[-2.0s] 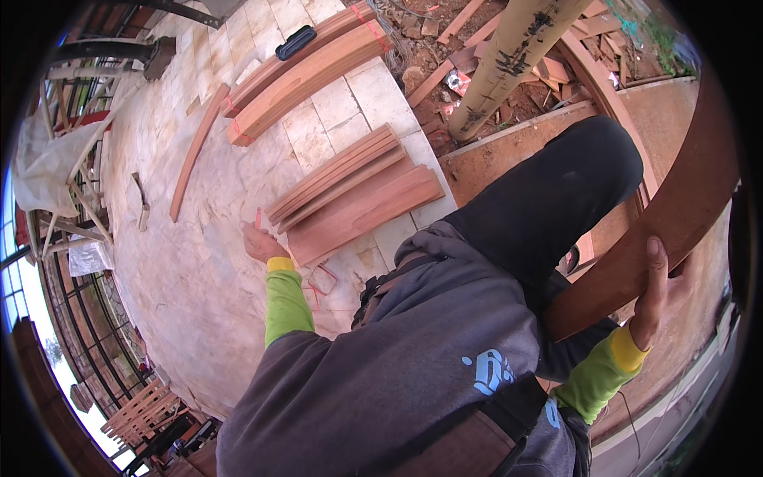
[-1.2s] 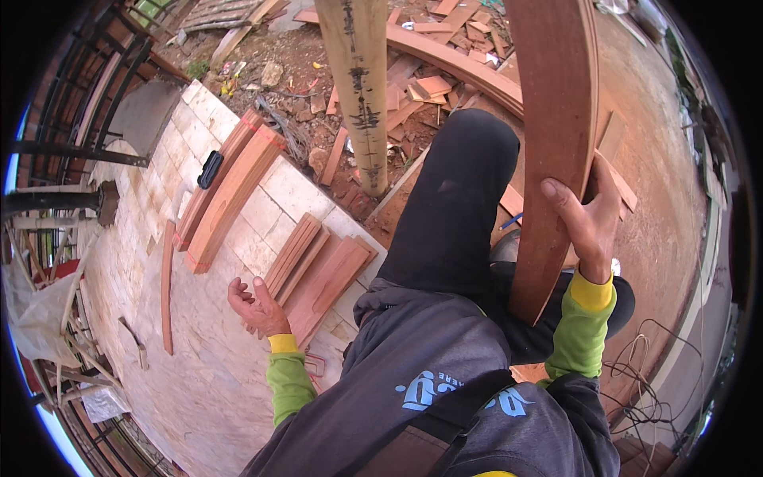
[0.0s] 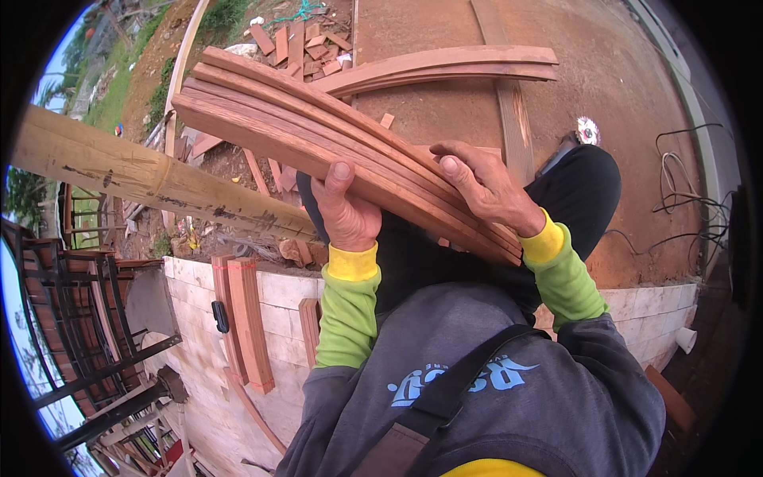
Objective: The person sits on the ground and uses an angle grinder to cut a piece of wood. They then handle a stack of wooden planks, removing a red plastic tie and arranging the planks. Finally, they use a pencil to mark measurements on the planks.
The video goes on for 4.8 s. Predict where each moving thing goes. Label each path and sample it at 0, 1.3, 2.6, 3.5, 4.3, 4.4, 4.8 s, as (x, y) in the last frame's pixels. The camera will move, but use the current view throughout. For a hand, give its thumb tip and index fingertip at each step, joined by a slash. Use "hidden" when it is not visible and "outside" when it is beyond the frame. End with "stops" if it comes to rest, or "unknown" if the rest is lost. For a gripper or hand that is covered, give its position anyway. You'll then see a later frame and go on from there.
stack of reddish wooden planks: (352, 155) (335, 144) (468, 27) (463, 120) (465, 105) (464, 106) (451, 106)
left hand: (339, 164)/(330, 127) (364, 179)/(340, 139) (451, 92)/(423, 19) (452, 128)/(463, 104) (462, 112)/(463, 87) (461, 111)/(463, 87) (451, 118)/(458, 92)
right hand: (442, 164)/(438, 154) (474, 191)/(480, 212) (580, 85)/(586, 61) (540, 142)/(533, 147) (539, 157)/(535, 159) (541, 159)/(536, 161) (489, 167)/(492, 168)

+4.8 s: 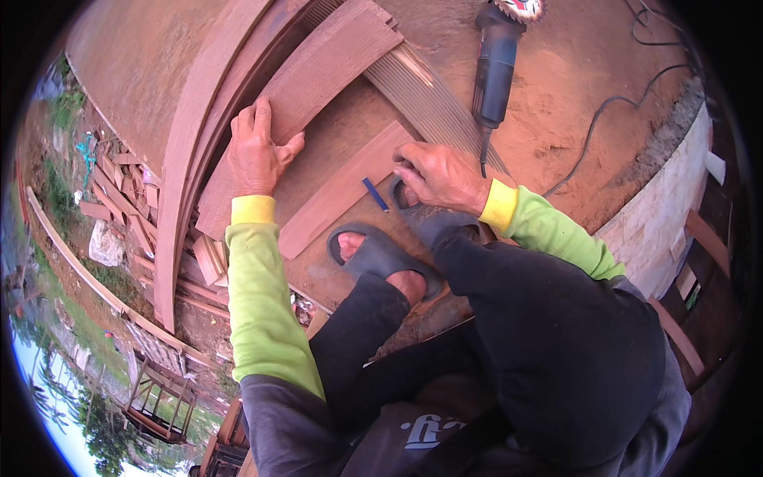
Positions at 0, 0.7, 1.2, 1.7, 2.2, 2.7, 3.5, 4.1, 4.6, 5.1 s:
stack of reddish wooden planks: (280, 113) (295, 91) stops
reddish wooden plank: (284, 107) (327, 142) (257, 216) stops
short wooden template plank: (343, 188) (343, 188) (359, 176) (353, 186) (350, 187) (349, 176) (367, 117) (372, 112) stops
blue marking pencil: (376, 194) (408, 163) (437, 137) (475, 96) (460, 116) (469, 119) (454, 82) (458, 69) (458, 69) (450, 90)
left hand: (295, 136)/(265, 99) (331, 169)/(308, 129) (365, 203)/(338, 164) (352, 207)/(329, 179) (348, 213)/(323, 182) (337, 209)/(315, 170) (360, 145)/(337, 104) (359, 145)/(336, 108) (355, 149)/(334, 110) (353, 149)/(333, 110)
right hand: (400, 168)/(405, 159) (354, 232)/(356, 210) (426, 137)/(429, 128) (463, 92)/(463, 85) (448, 111)/(447, 104) (455, 111)/(454, 103) (446, 82)/(446, 76) (448, 75)/(442, 69) (449, 76)/(443, 69) (447, 93)/(444, 89)

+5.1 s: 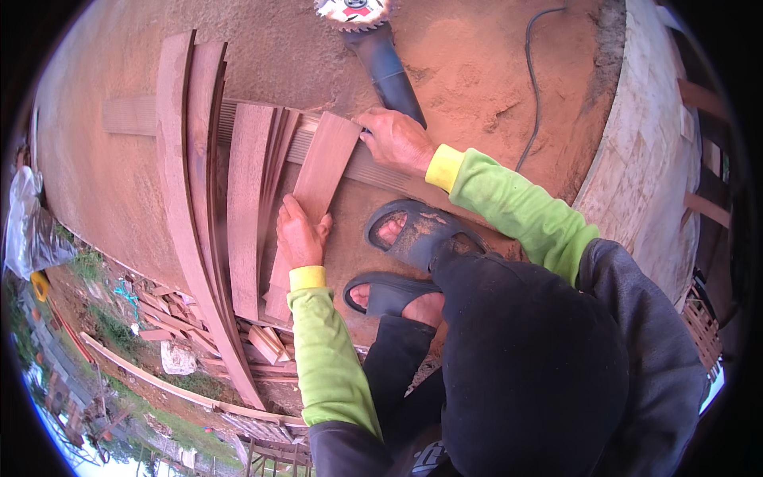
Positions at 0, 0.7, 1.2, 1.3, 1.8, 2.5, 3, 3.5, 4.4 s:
short wooden template plank: (315, 188) (313, 190) (313, 190) (312, 190) (312, 192) (312, 192) (313, 192) (314, 195) (312, 210)
blue marking pencil: (365, 130) (360, 129) (360, 129) (359, 129) (358, 130) (364, 127) (367, 133) (382, 125) hidden
left hand: (325, 218)/(290, 197) (323, 220)/(287, 196) (322, 220)/(287, 197) (321, 220)/(287, 197) (321, 222)/(288, 198) (321, 223)/(288, 199) (322, 222)/(287, 195) (334, 212)/(294, 193) (344, 191)/(304, 183)
right hand: (365, 133)/(363, 129) (364, 132)/(359, 129) (359, 134)/(354, 126) (359, 134)/(354, 127) (361, 134)/(354, 129) (367, 132)/(361, 129) (360, 135)/(358, 130) (365, 128)/(363, 120) (232, 280)/(238, 272)

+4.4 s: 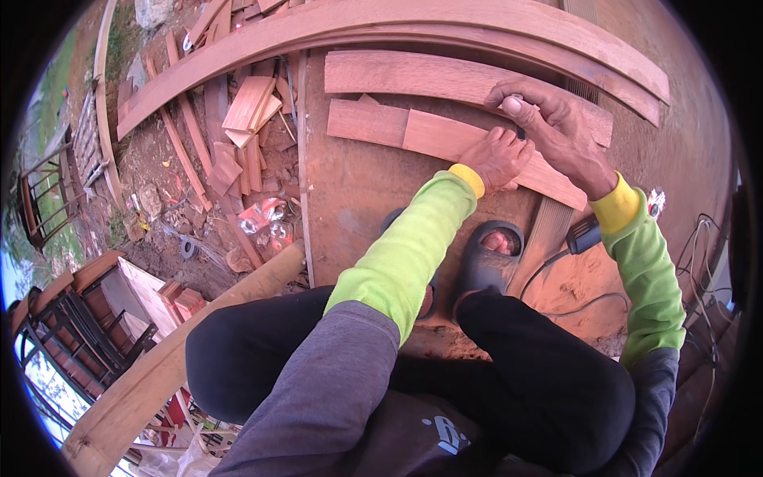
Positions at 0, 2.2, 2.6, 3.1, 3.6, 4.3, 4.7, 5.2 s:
reddish wooden plank: (367, 123) (367, 123) (367, 123) (367, 123) (367, 123) (466, 149) (475, 157) (423, 94)
short wooden template plank: (483, 149) (460, 152) (452, 156) (453, 143) (492, 153) (467, 201) (444, 200) (444, 200)
blue marking pencil: hidden (392, 125) (383, 127) (382, 83) (566, 161) hidden hidden hidden
left hand: (509, 184)/(524, 149) (526, 178)/(525, 152) (522, 179)/(519, 151) (525, 182)/(524, 151) (507, 183)/(523, 143) (477, 220)/(491, 180) (482, 160)/(475, 168) (482, 99)/(430, 81)
right hand: (504, 99)/(489, 96) (384, 122)/(384, 120) (382, 136)/(384, 135) (386, 87)/(383, 84) (580, 127)/(568, 120) (514, 183)/(524, 149) (525, 187)/(532, 156) (526, 210)/(559, 176)

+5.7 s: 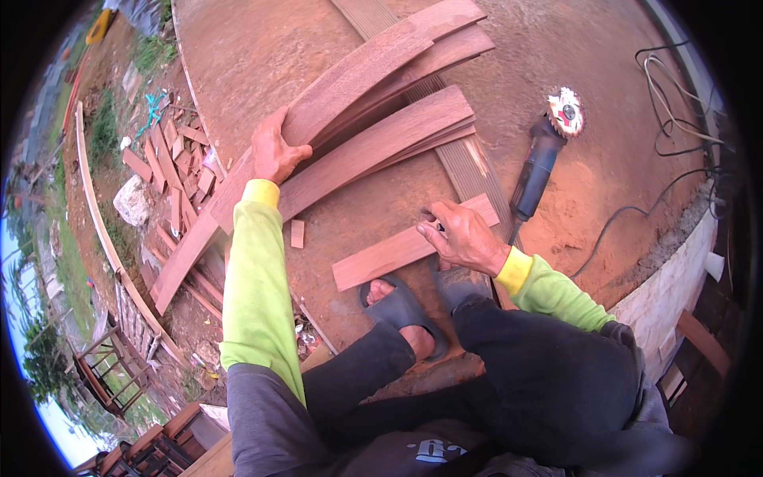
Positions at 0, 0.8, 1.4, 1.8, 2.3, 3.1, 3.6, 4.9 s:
reddish wooden plank: hidden hidden hidden hidden (366, 148) (396, 197) (304, 241) (304, 241)
short wooden template plank: (411, 244) (413, 245) (413, 244) (414, 243) (415, 244) (414, 241) (413, 240) (406, 185)
blue marking pencil: (438, 227) (439, 230) (437, 228) (446, 224) (449, 229) hidden hidden (497, 155)
left hand: (304, 148)/(285, 109) (306, 137)/(296, 100) (310, 139)/(293, 102) (354, 182)/(331, 150) (344, 186)/(328, 150) (373, 224)/(355, 192) (399, 269)/(384, 236) (387, 219)/(380, 179)
right hand: (423, 229)/(429, 211) (429, 234)/(439, 225) (429, 234)/(437, 224) (439, 230)/(445, 219) (446, 234)/(449, 220) (436, 243)/(440, 232) (489, 216)/(492, 216) (494, 157)/(487, 151)

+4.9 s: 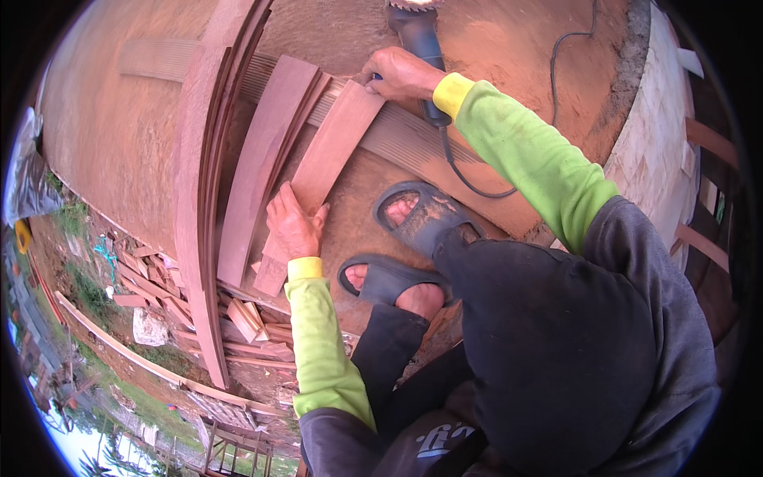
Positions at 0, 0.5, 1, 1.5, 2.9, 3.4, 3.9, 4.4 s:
blue marking pencil: (376, 78) (368, 78) (378, 98) hidden (377, 100) (389, 99) (412, 91) hidden
left hand: (323, 208)/(287, 183) (321, 209)/(287, 184) (318, 212)/(287, 183) (315, 216)/(285, 188) (315, 215)/(284, 185) (321, 213)/(287, 184) (329, 193)/(297, 177) (329, 175)/(300, 167)
right hand: (373, 82)/(364, 81) (368, 86)/(364, 80) (386, 102)/(378, 99) (381, 111)/(374, 108) (383, 104)/(374, 100) (385, 99)/(381, 95) (369, 63)/(365, 66) (223, 225)/(235, 217)

